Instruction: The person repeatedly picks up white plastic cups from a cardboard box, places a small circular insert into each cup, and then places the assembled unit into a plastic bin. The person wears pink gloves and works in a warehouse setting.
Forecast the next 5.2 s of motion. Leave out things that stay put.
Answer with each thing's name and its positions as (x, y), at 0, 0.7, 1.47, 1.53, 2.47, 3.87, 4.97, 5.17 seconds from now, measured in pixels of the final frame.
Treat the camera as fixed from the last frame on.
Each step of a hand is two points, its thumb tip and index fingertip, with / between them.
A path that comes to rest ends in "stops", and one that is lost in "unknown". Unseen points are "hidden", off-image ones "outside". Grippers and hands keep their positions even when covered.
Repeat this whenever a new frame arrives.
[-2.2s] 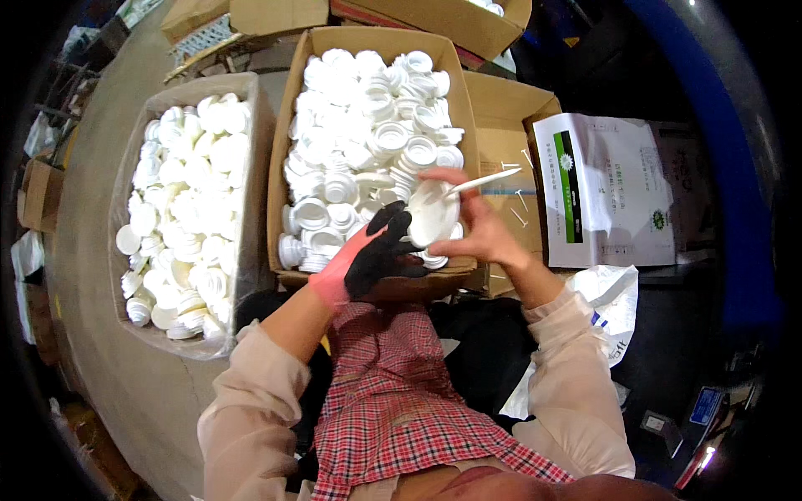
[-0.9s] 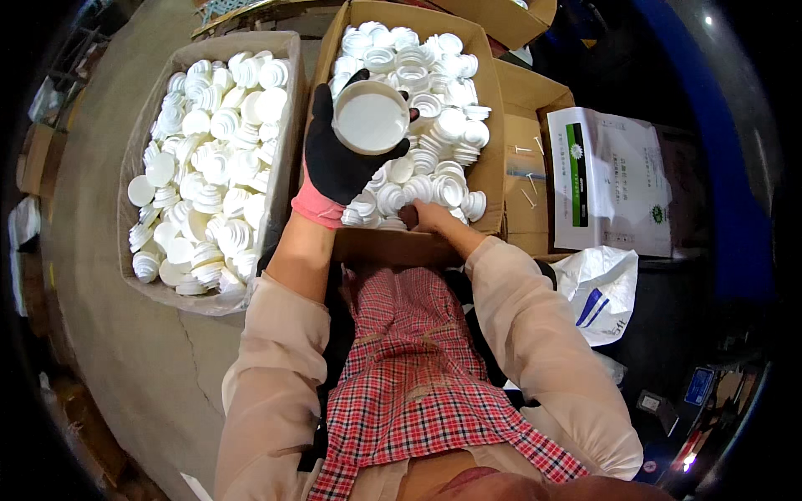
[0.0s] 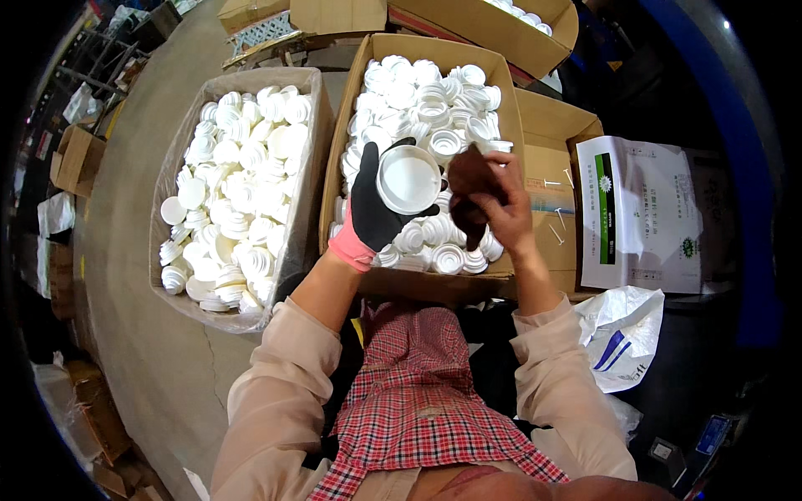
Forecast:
brown cloth: (472, 190) (450, 192) (417, 224) (414, 222) (423, 199) (422, 255) stops
shallow white plastic lid: (409, 179) (434, 210) hidden hidden hidden hidden hidden hidden
shallow white plastic lid: hidden hidden hidden hidden (420, 221) (399, 176) (428, 180) (431, 180)
left hand: (436, 206)/(405, 147) (436, 206)/(442, 173) (380, 182)/(359, 165) (382, 173)/(357, 150) (435, 211)/(437, 179) (422, 203)/(402, 160) (437, 205)/(432, 154) (434, 211)/(432, 154)
right hand: (470, 196)/(475, 170) (456, 197)/(456, 174) (409, 219)/(406, 200) (412, 217)/(405, 196) (433, 216)/(420, 194) (473, 187)/(482, 182) (435, 222)/(461, 167) (433, 222)/(461, 168)

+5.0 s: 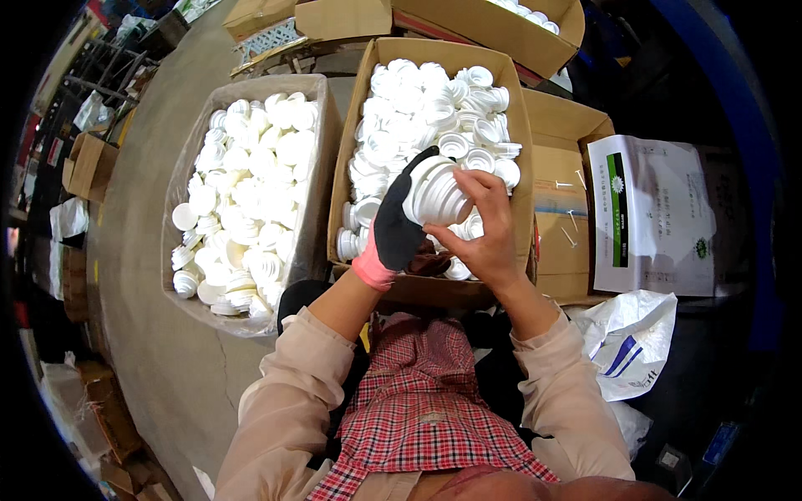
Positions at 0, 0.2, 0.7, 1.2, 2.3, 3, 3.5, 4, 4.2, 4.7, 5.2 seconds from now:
brown cloth: (430, 262) (430, 262) (430, 262) (430, 262) (430, 262) (397, 251) (420, 255) stops
shallow white plastic lid: (427, 187) (431, 187) (433, 192) (462, 209) (414, 209) hidden hidden hidden hidden hidden hidden
white ribbed plastic cap: (442, 195) (447, 196) (448, 202) (467, 214) (412, 212) hidden hidden hidden hidden hidden hidden
shallow white plastic lid: hidden hidden hidden hidden hidden hidden (375, 184) (396, 179) (411, 186) (420, 192) (408, 190)
white ribbed plastic cap: hidden hidden hidden hidden hidden hidden hidden (482, 181) (456, 194) (442, 197) (423, 196)
left hand: (438, 212)/(432, 160) (435, 217)/(431, 160) (452, 222)/(445, 167) (444, 214)/(437, 194) (402, 211)/(408, 190) (317, 173)/(334, 159) (364, 192)/(378, 176) (417, 213)/(400, 156) (434, 220)/(409, 165) (430, 227)/(423, 169) (418, 210)/(411, 168)
right hand: (435, 229)/(458, 173) (434, 229)/(459, 174) (449, 221)/(463, 168) (503, 170)/(474, 182) (409, 247)/(423, 175) (378, 253)/(390, 246) (462, 215)/(467, 212) (493, 190)/(491, 164) (456, 221)/(455, 165) (429, 234)/(437, 176) (418, 227)/(430, 172)

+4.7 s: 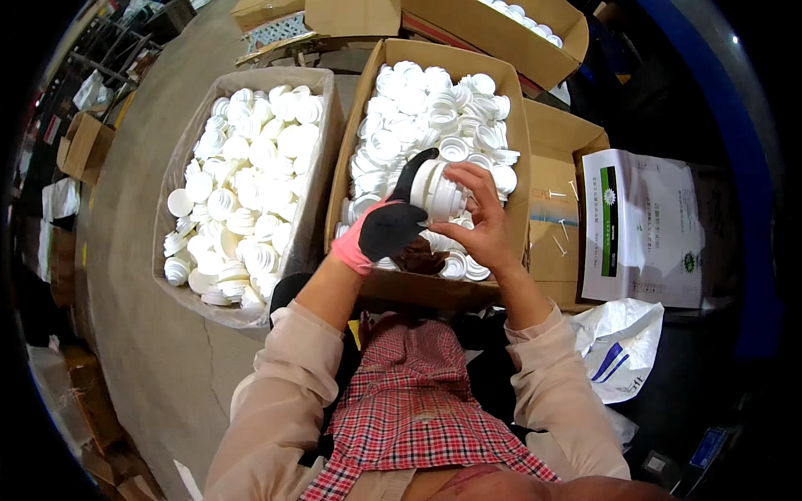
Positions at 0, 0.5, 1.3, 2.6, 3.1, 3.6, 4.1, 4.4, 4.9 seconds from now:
shallow white plastic lid: (426, 189) (415, 187) (421, 187) (424, 203) (375, 186) hidden hidden hidden hidden
white ribbed plastic cap: (447, 195) (429, 193) (435, 194) (421, 203) hidden hidden hidden hidden hidden
left hand: (433, 224)/(429, 168) (422, 207)/(419, 166) (430, 209)/(425, 163) (405, 186)/(424, 185) (341, 178)/(364, 163) (350, 159)/(367, 149) (378, 165)/(395, 162) (377, 181)/(392, 180) (407, 201)/(407, 203)
right hand: (433, 231)/(445, 174) (422, 223)/(439, 170) (425, 225)/(439, 175) (418, 245)/(440, 175) (425, 222)/(441, 174) (420, 265)/(418, 244) (464, 288)/(459, 274) (463, 267)/(463, 262) (435, 266)/(436, 257)

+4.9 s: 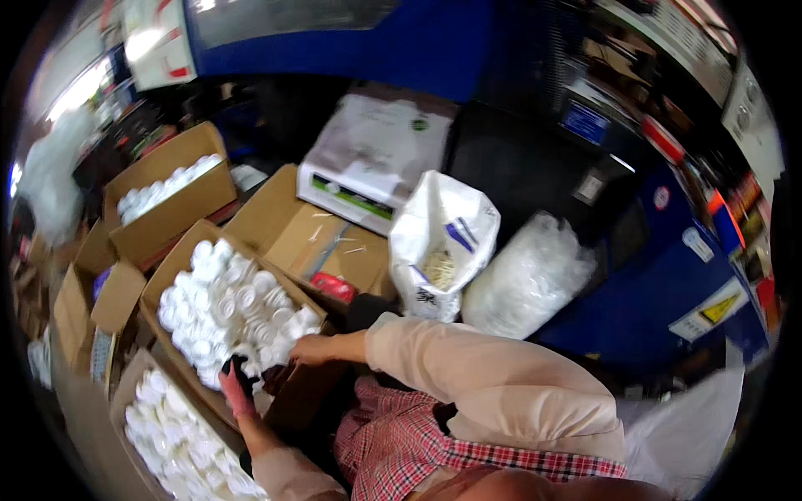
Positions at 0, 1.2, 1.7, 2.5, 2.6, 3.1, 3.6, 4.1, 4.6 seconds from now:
clear tea bottle with pink rim: hidden (750, 231) (774, 218) (253, 359) (227, 373) (269, 368) (252, 375) (257, 368) (255, 392)
pink bottle cap with strap: hidden (762, 214) hidden (222, 300) (202, 337) (238, 359) (228, 353) (232, 349) (252, 286)
left hand: (236, 360)/(240, 360) (241, 337)/(246, 345) (234, 344)/(237, 354) (275, 339)/(208, 300) (247, 357)/(189, 340) (294, 361)/(243, 344) (279, 366)/(225, 349) (282, 362)/(227, 347) (282, 387)/(220, 364)
right hand: (299, 366)/(295, 362) (744, 223)/(753, 241) unknown

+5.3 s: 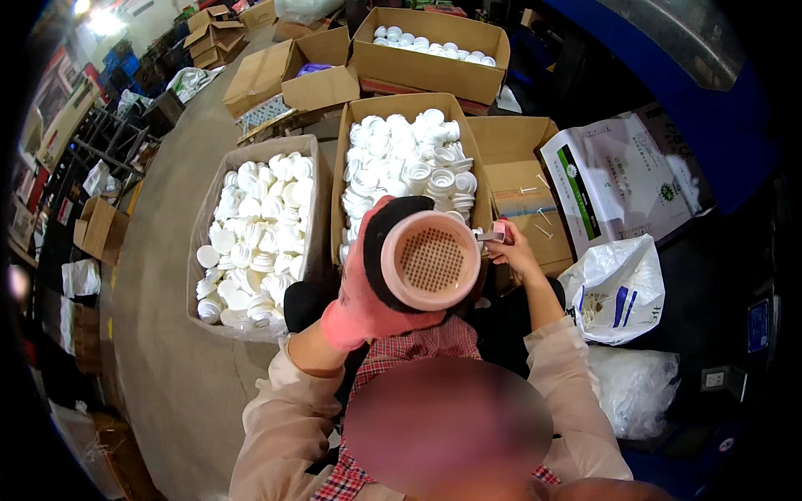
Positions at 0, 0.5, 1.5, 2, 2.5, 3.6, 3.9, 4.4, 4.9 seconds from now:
clear tea bottle with pink rim: (420, 266) (492, 271) (512, 303) (505, 311) (519, 327) (434, 248) (426, 252) (421, 258) (412, 252)
pink bottle cap with strap: (500, 234) (507, 231) (509, 228) hidden hidden (477, 232) (448, 233) (435, 246) (431, 226)
left hand: (444, 312)/(423, 215) (475, 363)/(490, 260) (453, 360)/(502, 253) (440, 353)/(497, 236) (449, 353)/(520, 228) (458, 273)/(446, 200) (460, 273)/(447, 205) (456, 276)/(445, 204) (426, 260)/(396, 198)
right hand: (488, 245)/(496, 224) (491, 244)/(498, 223) (490, 243)/(496, 223) (488, 247)/(496, 225) (487, 247)/(495, 226) (508, 261)/(483, 202) (505, 249)/(451, 222) (469, 276)/(446, 197) (426, 253)/(440, 186)

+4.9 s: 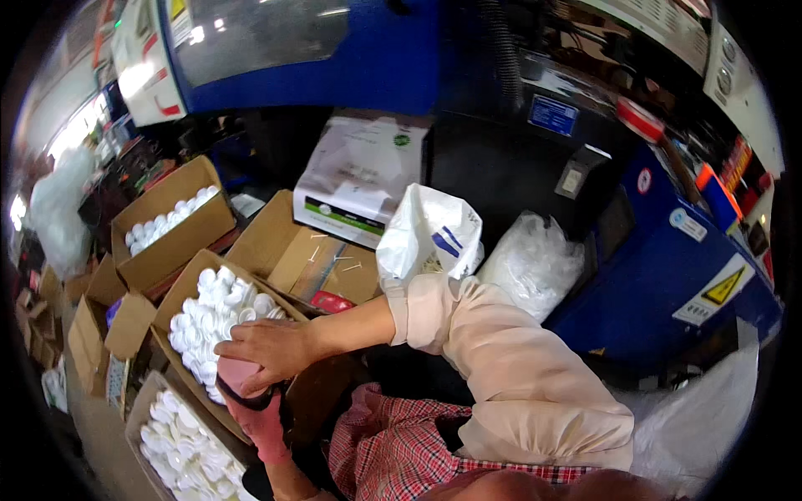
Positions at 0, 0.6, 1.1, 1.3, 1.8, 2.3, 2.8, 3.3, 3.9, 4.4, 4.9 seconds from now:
clear tea bottle with pink rim: (256, 393) (453, 185) (600, 49) (586, 56) (573, 56) hidden hidden hidden hidden hidden hidden
pink bottle cap with strap: (241, 369) (445, 114) (604, 17) (592, 29) (578, 21) hidden hidden hidden hidden hidden hidden
shallow white plastic lid: hidden hidden hidden hidden hidden (375, 278) (406, 281) (375, 270) (286, 350) (233, 363) (216, 383)
white plastic sprue stick: hidden hidden hidden hidden hidden hidden hidden (367, 254) (277, 250) hidden hidden
white ribbed plastic cap: hidden hidden hidden hidden hidden hidden hidden (398, 261) (398, 261) (398, 261) (351, 279)
left hand: (277, 385)/(219, 368) (293, 304)/(262, 260) (242, 330)/(238, 313) (231, 349)/(229, 338) (227, 359)/(226, 348) (239, 366)/(240, 359) (250, 384)/(242, 375) (273, 373)/(258, 354) (270, 359)/(260, 352) (229, 367)/(231, 354) (191, 374)/(196, 370)
right hand: (257, 388)/(223, 340) (431, 250)/(444, 188) (581, 68)/(598, 67) (577, 72)/(593, 76) (452, 196)/(442, 190) (348, 262)/(345, 260) (401, 276)/(401, 270) (371, 256)/(371, 253) (286, 266)/(283, 262) (357, 245)/(356, 238) (406, 279)/(409, 275)

